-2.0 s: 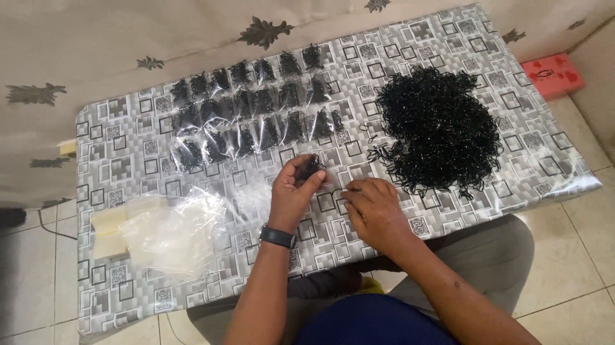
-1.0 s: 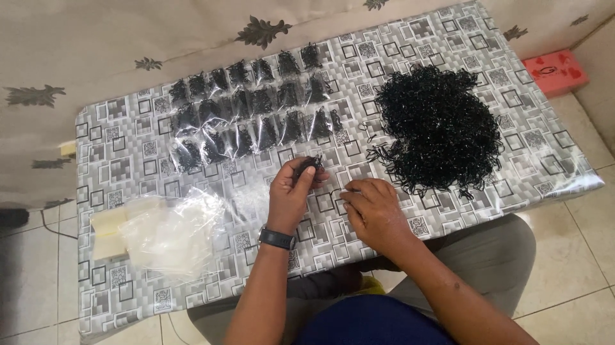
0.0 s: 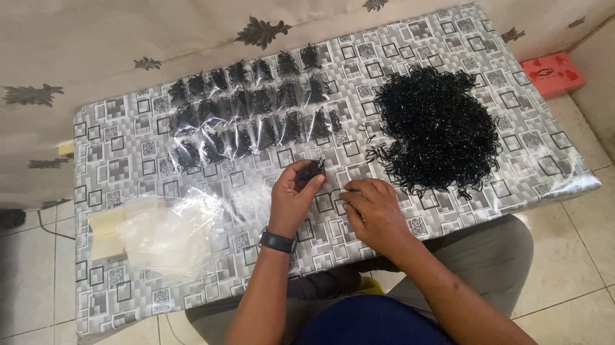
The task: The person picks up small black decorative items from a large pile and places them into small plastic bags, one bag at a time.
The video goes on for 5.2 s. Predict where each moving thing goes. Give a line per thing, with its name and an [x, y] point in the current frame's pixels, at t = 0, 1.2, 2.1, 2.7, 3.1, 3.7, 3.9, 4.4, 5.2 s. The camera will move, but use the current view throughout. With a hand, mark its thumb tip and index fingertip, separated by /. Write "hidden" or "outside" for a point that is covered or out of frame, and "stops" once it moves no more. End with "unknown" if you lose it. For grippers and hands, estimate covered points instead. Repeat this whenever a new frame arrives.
pinch of small black bands: hidden hidden hidden hidden hidden hidden [368, 154] [356, 157] [323, 166]
right hand: [346, 204]/[341, 198] [346, 205]/[342, 199] [345, 204]/[342, 198] [345, 203]/[341, 198] [345, 204]/[341, 198] [345, 199]/[342, 194] [374, 161]/[371, 153] [366, 162]/[360, 157] [331, 165]/[323, 166]

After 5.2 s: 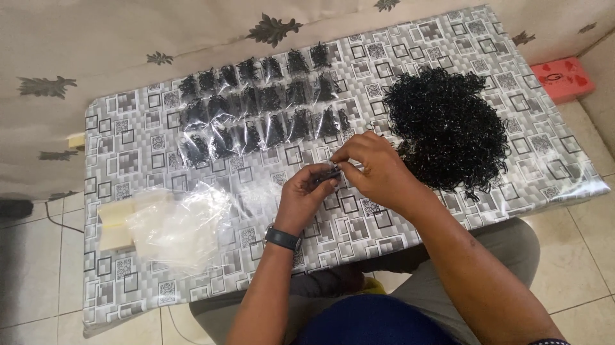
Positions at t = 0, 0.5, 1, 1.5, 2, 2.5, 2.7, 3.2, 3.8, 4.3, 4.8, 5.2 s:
small clear bag filled with black bands: [325, 174] [326, 174] [313, 166] [312, 168] [312, 167] [273, 108] [272, 95] [292, 70] [274, 90] [184, 95] [258, 102] [303, 93]
left hand: [336, 181]/[330, 165] [337, 183]/[333, 167] [324, 174]/[312, 152] [323, 171]/[317, 159] [320, 171]/[315, 156] [282, 112]/[274, 104] [284, 105]/[262, 84] [299, 68]/[298, 62] [282, 90]/[281, 82] [188, 97]/[184, 88] [267, 104]/[265, 96] [310, 96]/[309, 85]
right hand: [342, 163]/[334, 164] [347, 162]/[336, 165] [354, 188]/[346, 177] [351, 192]/[343, 182] [351, 200]/[343, 187] stops

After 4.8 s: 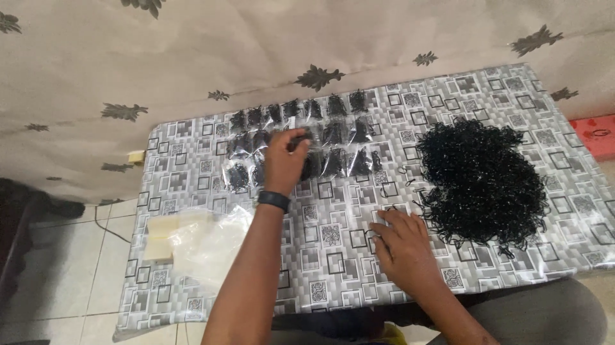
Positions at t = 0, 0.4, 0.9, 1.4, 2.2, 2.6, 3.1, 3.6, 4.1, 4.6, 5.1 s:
small clear bag filled with black bands: [299, 140] [340, 134] stops
small empty clear plastic bag: hidden hidden hidden hidden hidden hidden hidden hidden [248, 248] [233, 248] [336, 239]
left hand: [307, 143]/[306, 135] [346, 138]/[346, 128] [347, 146]/[339, 127] [355, 166]/[339, 136] [280, 262]/[280, 250] [277, 261]/[279, 246] [288, 257]/[281, 227] [288, 255]/[284, 224] [258, 264]/[252, 258] [214, 256]/[220, 246] [339, 243]/[333, 213]
right hand: [377, 241]/[371, 226] [377, 241]/[372, 228] [377, 240]/[372, 226] [377, 238]/[373, 223] [361, 244]/[360, 224] [362, 228]/[361, 205] [421, 207]/[416, 197] [447, 183]/[449, 169] [460, 187]/[458, 175] [450, 199]/[464, 181] [446, 183]/[447, 179]

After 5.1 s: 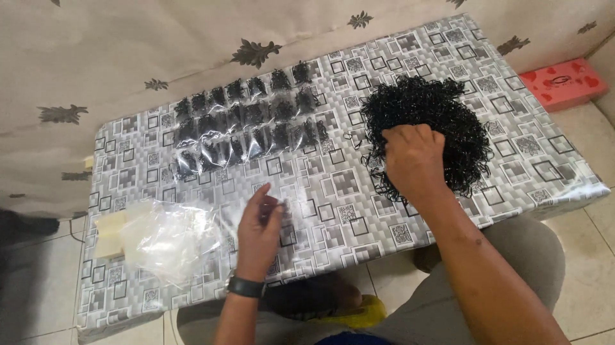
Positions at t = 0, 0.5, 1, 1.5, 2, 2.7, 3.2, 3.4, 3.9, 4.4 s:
small empty clear plastic bag: [280, 210] [292, 202] [327, 203] [322, 195] [319, 189] [326, 189] [330, 191] [330, 190] [309, 178] [322, 184]
left hand: [283, 213]/[274, 184] [296, 199]/[288, 180] [330, 197]/[325, 174] [335, 203]/[322, 173] [329, 195]/[309, 162] [326, 201]/[325, 178] [343, 199]/[335, 170] [345, 202]/[333, 169] [323, 180]/[306, 156] [339, 189]/[322, 162]
right hand: [388, 141]/[390, 137] [364, 160]/[365, 154] [334, 198]/[330, 190] [345, 181]/[340, 178] [339, 187]/[338, 184] [335, 190]/[316, 188] [339, 190]/[325, 184] [341, 184]/[329, 183] [399, 148]/[400, 139] [344, 165]/[344, 157]

